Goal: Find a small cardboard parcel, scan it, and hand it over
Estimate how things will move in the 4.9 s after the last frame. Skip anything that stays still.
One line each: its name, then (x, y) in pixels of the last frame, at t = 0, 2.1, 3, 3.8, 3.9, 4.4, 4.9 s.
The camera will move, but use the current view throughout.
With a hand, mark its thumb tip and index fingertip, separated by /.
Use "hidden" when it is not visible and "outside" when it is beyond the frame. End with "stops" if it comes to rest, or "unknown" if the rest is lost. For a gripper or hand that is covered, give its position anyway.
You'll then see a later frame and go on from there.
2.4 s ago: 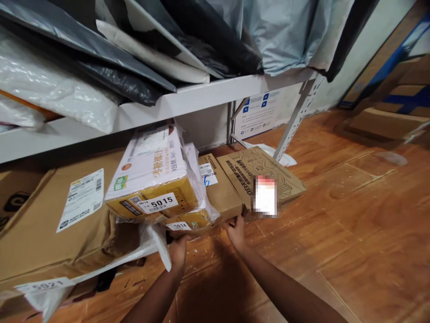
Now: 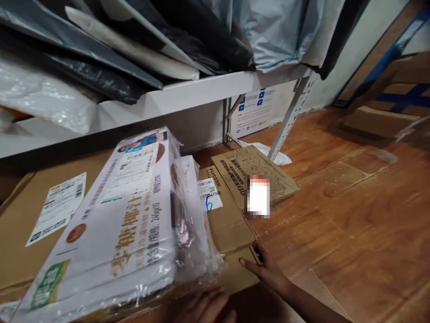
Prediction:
small brown cardboard parcel with printed checkboxes: (236, 273) (238, 284) hidden (220, 289) (220, 289) (213, 294) (215, 302)
flat cardboard box with blue handwritten 6: (222, 214) (222, 214) (214, 204) (206, 201) (206, 207) (211, 204) (202, 203)
left hand: (216, 311)/(227, 304) (225, 290)/(230, 271) (212, 226)/(220, 205) (214, 227)/(220, 210) (216, 232)/(222, 217) (213, 230)/(221, 209) (208, 208)/(213, 185)

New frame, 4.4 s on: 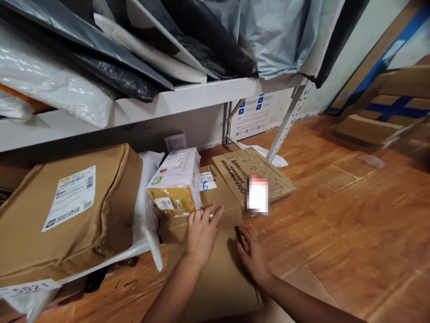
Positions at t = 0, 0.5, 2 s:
white and yellow wrapped box labeled 5014: (176, 182) (176, 182) (191, 184)
flat cardboard box with blue handwritten 6: (214, 199) (205, 199) (204, 236)
left hand: (214, 225)/(222, 206) (210, 205)/(215, 182) (195, 206)/(197, 188)
right hand: (233, 235)/(232, 226) (199, 224)/(211, 210) (241, 249)/(237, 225)

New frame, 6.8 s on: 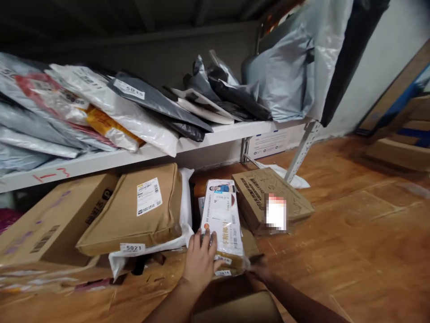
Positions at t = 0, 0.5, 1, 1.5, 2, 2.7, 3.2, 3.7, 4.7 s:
small brown cardboard parcel with printed checkboxes: (235, 309) (235, 309) (235, 309) outside outside (288, 298) outside (217, 281) (327, 298)
smartphone: (276, 213) (276, 213) (276, 212) outside outside (374, 320) outside outside outside
white and yellow wrapped box labeled 5015: (220, 220) (215, 199) (209, 201) (206, 197) stops
left hand: (223, 257)/(214, 231) (221, 233)/(215, 207) (224, 195)/(224, 187) (226, 312)/(220, 306) outside (254, 309)/(232, 258) unknown

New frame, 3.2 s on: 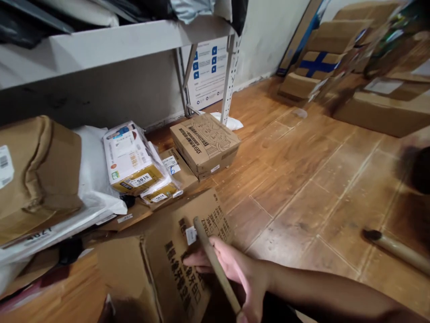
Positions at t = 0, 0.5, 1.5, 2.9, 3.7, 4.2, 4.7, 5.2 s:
small brown cardboard parcel with printed checkboxes: (168, 265) (161, 229) (239, 200) (247, 191) (239, 191) (237, 189) stops
smartphone: (216, 266) (231, 229) (315, 232) (286, 200) (277, 199) (260, 204) stops
right hand: outside/(196, 251) (232, 246)/(225, 215) (310, 226)/(292, 227) (298, 195)/(285, 187) (297, 183)/(271, 180) (278, 190)/(258, 182) (278, 190)/(257, 182) (275, 193)/(259, 184)

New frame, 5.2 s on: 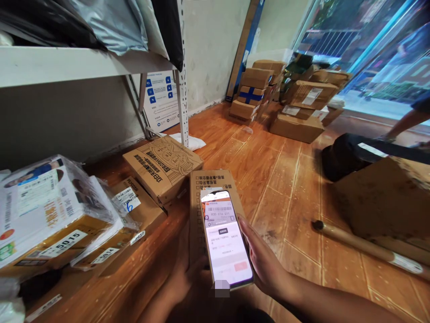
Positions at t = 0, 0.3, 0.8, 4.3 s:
small brown cardboard parcel with printed checkboxes: (203, 217) (203, 218) (212, 201) hidden
smartphone: (226, 239) (224, 241) (224, 248) hidden
left hand: (204, 257)/(191, 225) (204, 256)/(192, 226) (203, 223)/(211, 231) unknown
right hand: (238, 222)/(223, 212) (232, 235)/(221, 217) (231, 232)/(220, 228) unknown

